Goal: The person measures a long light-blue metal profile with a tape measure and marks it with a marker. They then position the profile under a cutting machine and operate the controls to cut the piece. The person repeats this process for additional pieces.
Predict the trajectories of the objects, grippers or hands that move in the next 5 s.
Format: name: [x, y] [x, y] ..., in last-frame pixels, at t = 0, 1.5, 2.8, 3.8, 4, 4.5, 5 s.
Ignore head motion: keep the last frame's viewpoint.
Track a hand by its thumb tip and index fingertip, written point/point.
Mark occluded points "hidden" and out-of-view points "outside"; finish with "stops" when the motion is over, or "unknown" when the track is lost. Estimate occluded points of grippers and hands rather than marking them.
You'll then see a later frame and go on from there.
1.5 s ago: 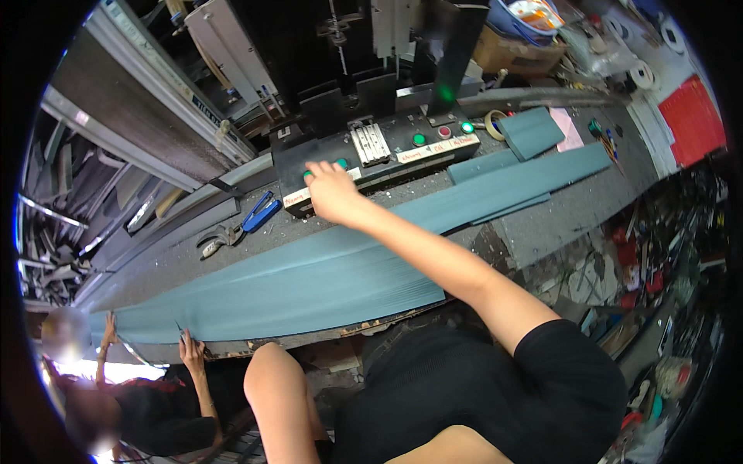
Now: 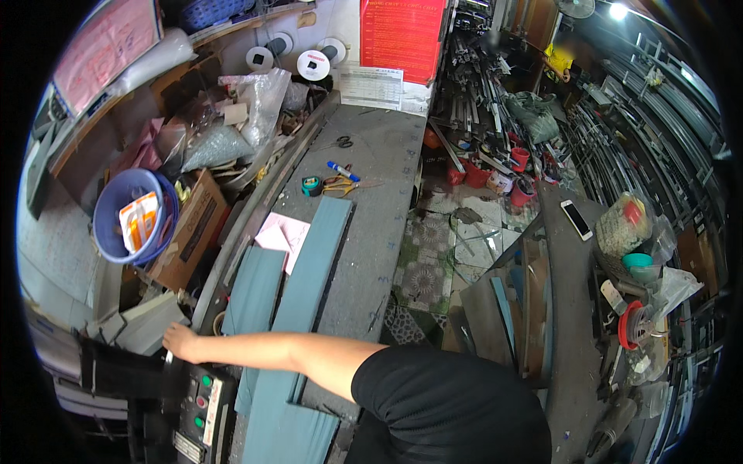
flat grey metal bar: [169, 358] [435, 305] [378, 231] [386, 189] [386, 191] [379, 197] [381, 199]
left hand: outside/[255, 463] [420, 347]/[399, 334] [383, 262]/[360, 247] [390, 206]/[375, 202] [389, 206]/[375, 201] [385, 212]/[370, 204] [391, 208]/[367, 198]
right hand: [179, 351]/[174, 345] [463, 276]/[458, 258] [393, 201]/[390, 194] [402, 183]/[400, 180] [401, 183]/[400, 181] [391, 199]/[393, 194] [393, 199]/[394, 197]

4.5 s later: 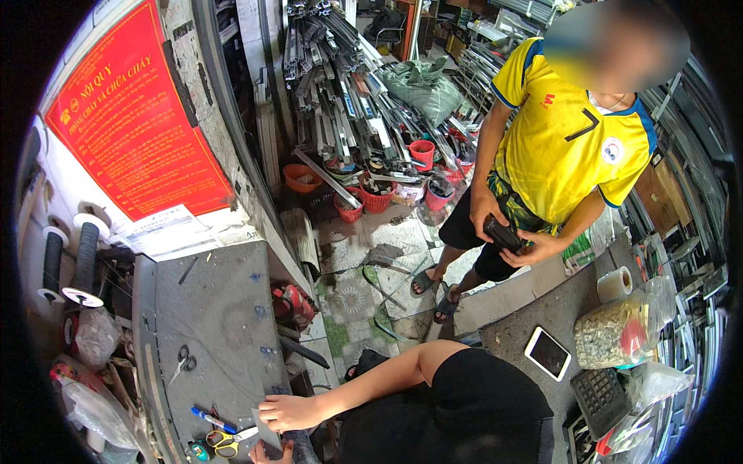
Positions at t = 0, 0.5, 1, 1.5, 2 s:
flat grey metal bar: [269, 435] [272, 429] [272, 418] stops
left hand: [287, 446]/[266, 442] [289, 428]/[258, 435] [266, 405]/[244, 398] [262, 422]/[243, 413] [244, 423]/[220, 419]
right hand: [283, 434]/[281, 426] [285, 422]/[284, 416] [634, 175]/[620, 164] [615, 216]/[605, 197] [552, 208]/[540, 187]

